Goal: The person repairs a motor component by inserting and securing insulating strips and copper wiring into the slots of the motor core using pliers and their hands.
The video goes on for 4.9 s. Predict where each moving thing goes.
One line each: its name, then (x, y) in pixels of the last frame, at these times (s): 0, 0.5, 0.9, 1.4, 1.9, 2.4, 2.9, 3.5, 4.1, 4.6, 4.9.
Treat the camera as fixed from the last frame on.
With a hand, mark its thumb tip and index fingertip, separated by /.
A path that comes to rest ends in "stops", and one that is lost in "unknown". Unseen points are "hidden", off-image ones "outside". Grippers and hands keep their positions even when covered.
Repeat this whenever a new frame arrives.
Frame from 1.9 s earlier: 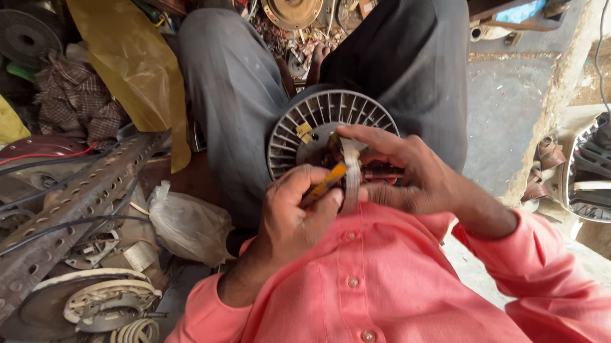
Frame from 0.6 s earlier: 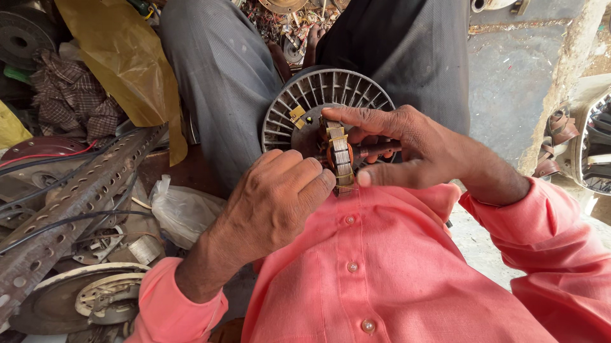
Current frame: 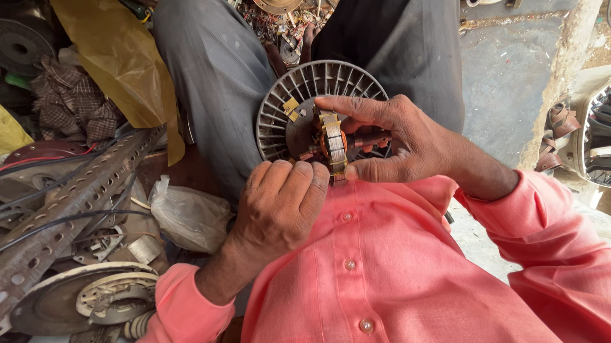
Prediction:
thin yellow-tipped blade tool: (311, 173) (292, 169) (276, 166) (316, 164) (309, 151) (329, 168) (334, 164) (311, 164) (332, 171) (339, 171) (327, 166)
left hand: (321, 173)/(317, 163) (316, 172)/(314, 161) (275, 168)/(279, 163) (329, 174)/(322, 165) (319, 159)/(314, 149) (319, 173)/(314, 172) (317, 173)/(318, 165) (299, 171)/(298, 162) (321, 167)/(322, 162) (326, 175)/(324, 165) (324, 169)/(320, 165)
right hand: (350, 174)/(320, 93) (349, 171)/(319, 95) (360, 173)/(321, 100) (354, 173)/(323, 100) (352, 166)/(324, 94) (353, 170)/(321, 99) (352, 163)/(325, 98) (357, 156)/(325, 102) (363, 170)/(327, 104) (354, 179)/(327, 101) (354, 168)/(326, 103)

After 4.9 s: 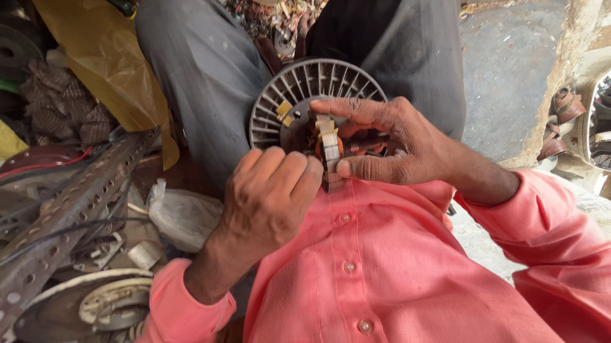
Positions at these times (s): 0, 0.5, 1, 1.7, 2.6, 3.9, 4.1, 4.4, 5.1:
thin yellow-tipped blade tool: (316, 170) (300, 163) (295, 165) (292, 170) (312, 178) (295, 163) (293, 161) (288, 168) (322, 170)
left hand: (313, 172)/(309, 168) (318, 174)/(310, 166) (320, 171)/(310, 165) (318, 168)/(309, 173) (294, 183)/(299, 161) (278, 173)/(279, 167) (313, 169)/(312, 165) (320, 177)/(308, 161) (315, 174)/(309, 171)
right hand: (345, 170)/(313, 104) (347, 173)/(311, 103) (346, 171)/(312, 103) (345, 172)/(312, 101) (347, 151)/(311, 101) (343, 172)/(309, 100) (344, 173)/(306, 104) (337, 175)/(304, 100) (343, 163)/(309, 103)

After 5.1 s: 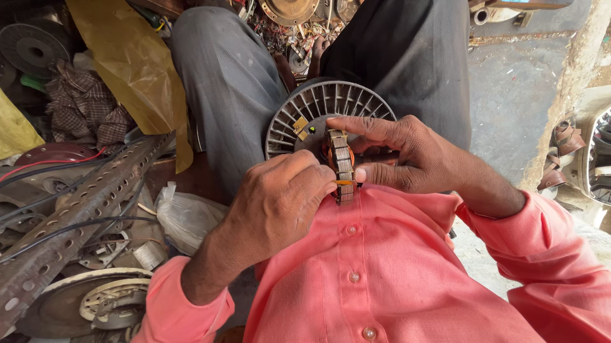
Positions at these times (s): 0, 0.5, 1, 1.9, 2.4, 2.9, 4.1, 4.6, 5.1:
thin yellow-tipped blade tool: (338, 182) (341, 186) (328, 184) (309, 180) (311, 182) (341, 188) (296, 180) (314, 177) (320, 175)
left hand: (331, 185)/(326, 182) (324, 189)/(327, 184) (328, 185)/(327, 167) (326, 185)/(323, 178) (329, 186)/(331, 176) (326, 191)/(335, 180) (291, 180)/(294, 177) (336, 183)/(327, 181) (308, 179)/(316, 164)

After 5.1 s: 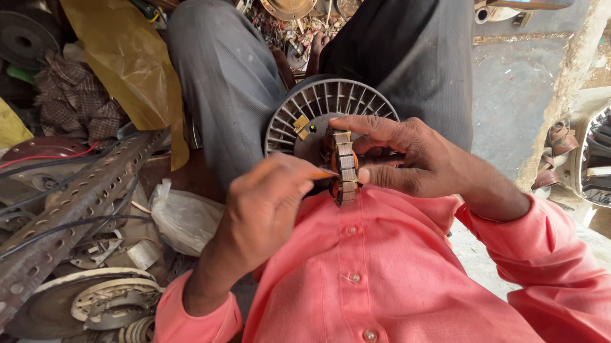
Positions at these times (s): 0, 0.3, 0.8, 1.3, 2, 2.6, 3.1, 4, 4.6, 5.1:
thin yellow-tipped blade tool: (319, 176) (344, 182) (345, 179) (335, 191) (345, 183) (333, 177) (323, 172) (317, 176) (298, 152) (338, 182)
left hand: (307, 180)/(315, 165) (326, 186)/(327, 184) (327, 187)/(331, 175) (315, 200)/(312, 180) (325, 184)/(331, 179) (332, 189)/(336, 171) (308, 177)/(307, 170) (338, 187)/(333, 181) (317, 176)/(318, 153) (316, 185)/(317, 166)
right hand: (361, 178)/(331, 119) (361, 181)/(333, 122) (364, 184)/(335, 118) (365, 174)/(334, 118) (363, 181)/(335, 121) (362, 180)/(335, 121) (370, 184)/(337, 118) (364, 180)/(333, 124) (362, 174)/(331, 123) (365, 190)/(330, 124)

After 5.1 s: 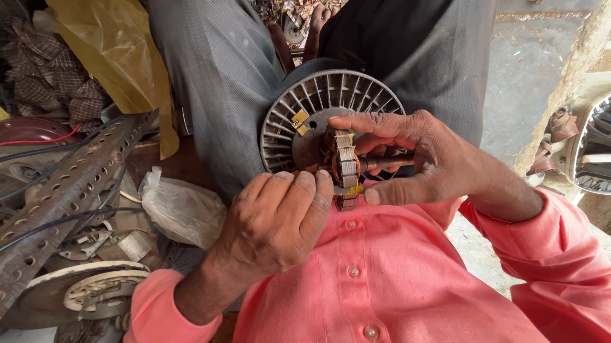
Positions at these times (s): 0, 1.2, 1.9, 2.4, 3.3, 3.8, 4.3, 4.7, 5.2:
thin yellow-tipped blade tool: (342, 191) (312, 173) (326, 192) (346, 200) (349, 201) (351, 201) (349, 204) (337, 195) (324, 185)
left hand: (318, 192)/(320, 172) (333, 192)/(330, 184) (318, 201)/(320, 177) (324, 201)/(330, 193) (326, 202)/(327, 189) (328, 198)/(332, 198) (334, 207)/(334, 193) (330, 207)/(328, 191) (330, 200)/(327, 192)

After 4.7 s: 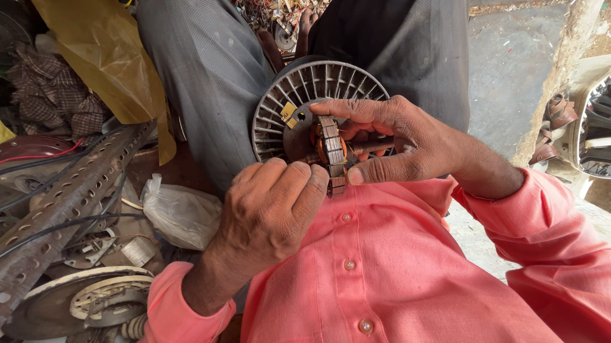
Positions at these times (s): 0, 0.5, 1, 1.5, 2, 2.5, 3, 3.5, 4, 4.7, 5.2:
thin yellow-tipped blade tool: (324, 176) (312, 168) (301, 162) (313, 158) (331, 178) hidden hidden hidden (279, 157) (317, 168) (327, 180)
left hand: (317, 188)/(314, 173) (318, 182)/(314, 175) (309, 175)/(304, 168) (325, 174)/(318, 165) (318, 183)/(311, 179) (310, 177)/(311, 172) (313, 185)/(310, 170) (312, 179)/(309, 173) (284, 168)/(281, 165) (324, 173)/(315, 163) (304, 182)/(306, 165)
right hand: (352, 180)/(313, 103) (351, 180)/(314, 107) (355, 179)/(315, 106) (352, 176)/(316, 101) (351, 175)/(319, 103) (353, 180)/(316, 105) (351, 177)/(315, 104) (350, 172)/(314, 103) (351, 175)/(312, 105) (349, 164)/(316, 103) (357, 174)/(318, 105)

